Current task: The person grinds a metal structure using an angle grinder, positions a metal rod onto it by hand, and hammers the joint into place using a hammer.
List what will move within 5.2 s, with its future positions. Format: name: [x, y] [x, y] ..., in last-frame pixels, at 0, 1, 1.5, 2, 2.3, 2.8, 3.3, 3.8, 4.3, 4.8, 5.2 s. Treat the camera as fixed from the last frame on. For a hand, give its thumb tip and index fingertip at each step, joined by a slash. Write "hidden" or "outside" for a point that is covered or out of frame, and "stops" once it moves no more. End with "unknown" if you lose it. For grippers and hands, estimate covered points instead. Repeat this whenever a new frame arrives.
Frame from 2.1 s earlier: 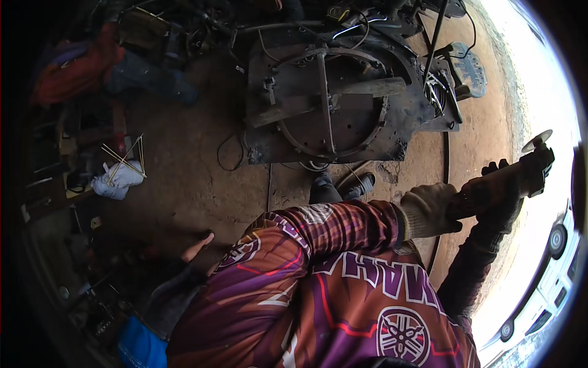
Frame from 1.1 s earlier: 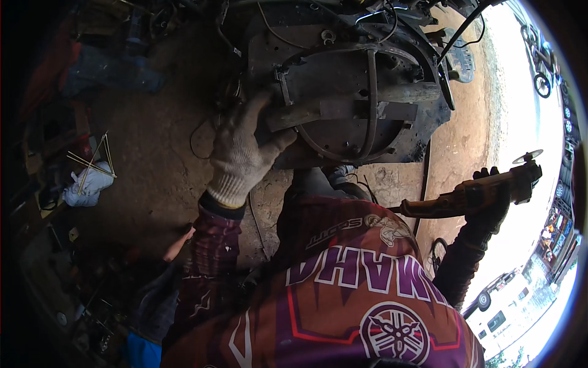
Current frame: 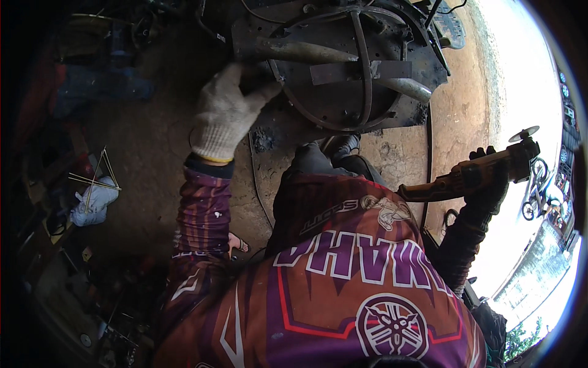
yellow and black angle grinder: [478, 175] [472, 199] [333, 181] [325, 136] [325, 131] [334, 129] [329, 129] [305, 118] [322, 121] [326, 123] [297, 136]
left hand: [269, 84]/[251, 69] [320, 180]/[314, 171] [355, 265]/[377, 244] [405, 245]/[422, 217] [416, 232]/[428, 204] [420, 211]/[421, 183] [403, 198]/[386, 174] [365, 186]/[340, 160] [383, 193]/[367, 173] [401, 199]/[392, 178] [367, 264]/[385, 247]
right hand: [504, 163]/[489, 148] [457, 204]/[468, 180] [325, 188]/[327, 151] [320, 122]/[306, 98] [311, 121]/[301, 96] [298, 110]/[288, 85] [300, 115]/[290, 89] [303, 118]/[294, 89] [302, 119]/[294, 90] [296, 117]/[288, 88] [284, 140]/[279, 102]

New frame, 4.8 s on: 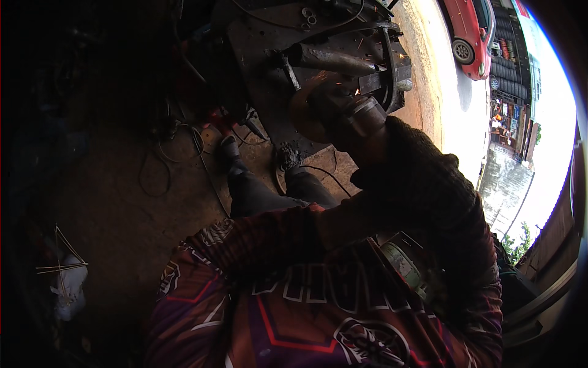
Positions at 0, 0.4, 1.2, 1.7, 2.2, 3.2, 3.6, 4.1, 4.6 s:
yellow and black angle grinder: [358, 125] [385, 145] [490, 175] [443, 151] [394, 133] [276, 59] [289, 55] [382, 84] hidden
left hand: [405, 170]/[393, 156] [413, 227]/[415, 210] [418, 221]/[414, 194] [398, 173]/[389, 150] [390, 151]/[375, 133] [298, 64]/[277, 70] [309, 70]/[285, 70] [383, 140]/[379, 123] [364, 178]/[361, 155]
right hand: [307, 122]/[298, 94] [321, 149]/[315, 112] [480, 172]/[484, 149] [449, 147]/[443, 135] [393, 130]/[380, 117] [378, 173]/[371, 177] [376, 176]/[369, 179] [369, 164]/[365, 165] [354, 159]/[348, 158]

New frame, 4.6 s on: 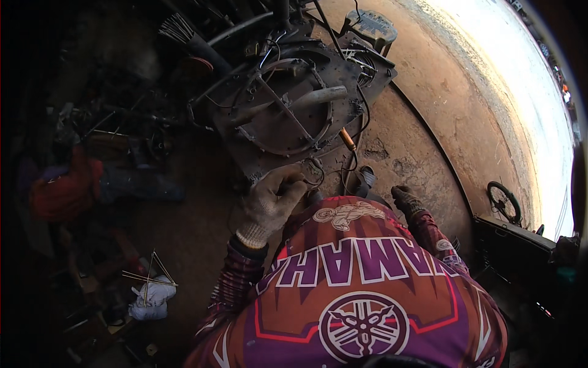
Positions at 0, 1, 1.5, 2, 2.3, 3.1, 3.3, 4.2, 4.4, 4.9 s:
thin curved metal rod: [253, 78] [253, 78] [259, 86] [248, 74] [228, 104] [286, 159] [286, 164] [272, 158] stops
left hand: [303, 187]/[302, 169] [218, 112]/[215, 106] [232, 112]/[234, 104] [214, 93]/[212, 88] [213, 105]/[211, 95] [272, 141]/[248, 126] [267, 142]/[251, 129] [249, 144]/[235, 135] [247, 144]/[234, 133] [248, 143]/[242, 135]
right hand: [393, 187]/[394, 188] [408, 174]/[409, 177] [397, 160]/[397, 162] [327, 60]/[324, 66] [281, 62]/[285, 38] [353, 119]/[350, 117] [343, 117]/[341, 118] [326, 84]/[321, 90] [327, 92]/[324, 97] [327, 92]/[330, 89]

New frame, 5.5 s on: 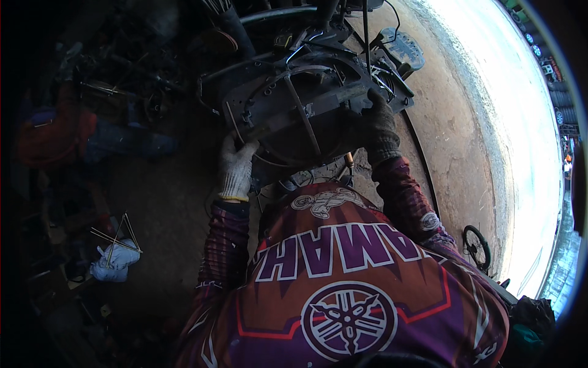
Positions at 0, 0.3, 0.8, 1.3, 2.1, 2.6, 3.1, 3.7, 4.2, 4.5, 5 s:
left hand: [254, 139]/[247, 128] [253, 141]/[248, 128] [250, 141]/[243, 126] [246, 146]/[242, 134] [251, 143]/[252, 133] [252, 140]/[250, 135] [247, 143]/[247, 141] [250, 144]/[249, 144] [249, 146]/[248, 144] [254, 144]/[254, 133] [251, 139]/[248, 134]
right hand: [351, 110]/[369, 96] [342, 114]/[354, 83] [322, 115]/[309, 76] [323, 115]/[319, 74] [323, 117]/[317, 75] [330, 115]/[329, 70] [351, 122]/[354, 114] [344, 114]/[350, 104] [339, 114]/[346, 108] [345, 118]/[349, 112] [341, 118]/[349, 113]

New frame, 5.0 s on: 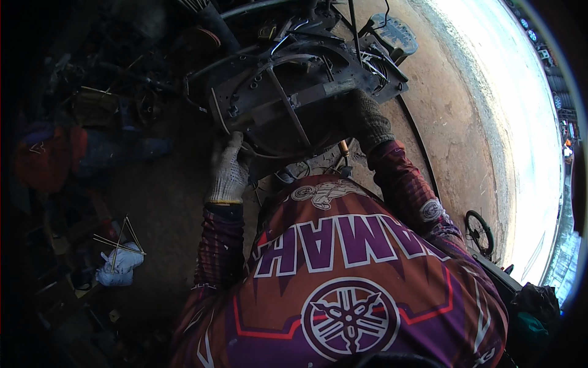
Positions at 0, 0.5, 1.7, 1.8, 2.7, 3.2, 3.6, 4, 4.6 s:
left hand: [239, 135]/[236, 130] [244, 136]/[236, 123] [333, 153]/[333, 134] [329, 150]/[326, 134] [319, 139]/[316, 134] [245, 161]/[222, 154] [257, 151]/[244, 137] [253, 153]/[240, 138] [252, 151]/[242, 137]
right hand: [331, 107]/[340, 101] [335, 113]/[339, 115] [402, 149]/[399, 152] [400, 151]/[397, 152] [377, 142]/[373, 135] [346, 132]/[339, 111] [336, 136]/[323, 124] [333, 135]/[322, 129] [332, 137]/[319, 133]

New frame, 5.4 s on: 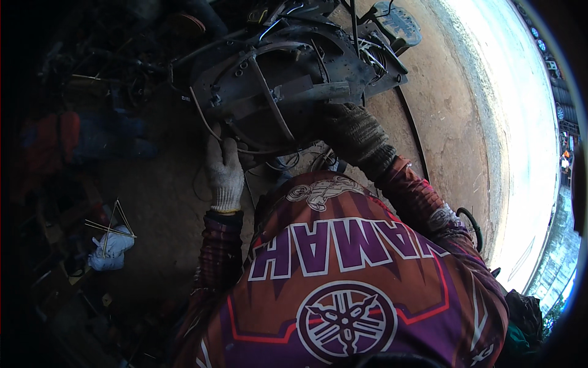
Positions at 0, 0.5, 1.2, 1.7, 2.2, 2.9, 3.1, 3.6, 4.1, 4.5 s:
left hand: [230, 138]/[219, 122] [230, 139]/[221, 124] [239, 138]/[230, 125] [234, 138]/[234, 126] [249, 151]/[236, 134] [311, 140]/[305, 136] [315, 134]/[308, 132] [313, 125]/[305, 128] [310, 134]/[311, 126] [311, 134]/[314, 126]
right hand: [323, 131]/[316, 121] [326, 130]/[314, 123] [346, 135]/[346, 112] [333, 119]/[332, 116] [326, 117]/[331, 111] [390, 137]/[385, 137] [378, 141]/[374, 139] [382, 146]/[378, 144] [331, 69]/[329, 69] [318, 87]/[321, 83]

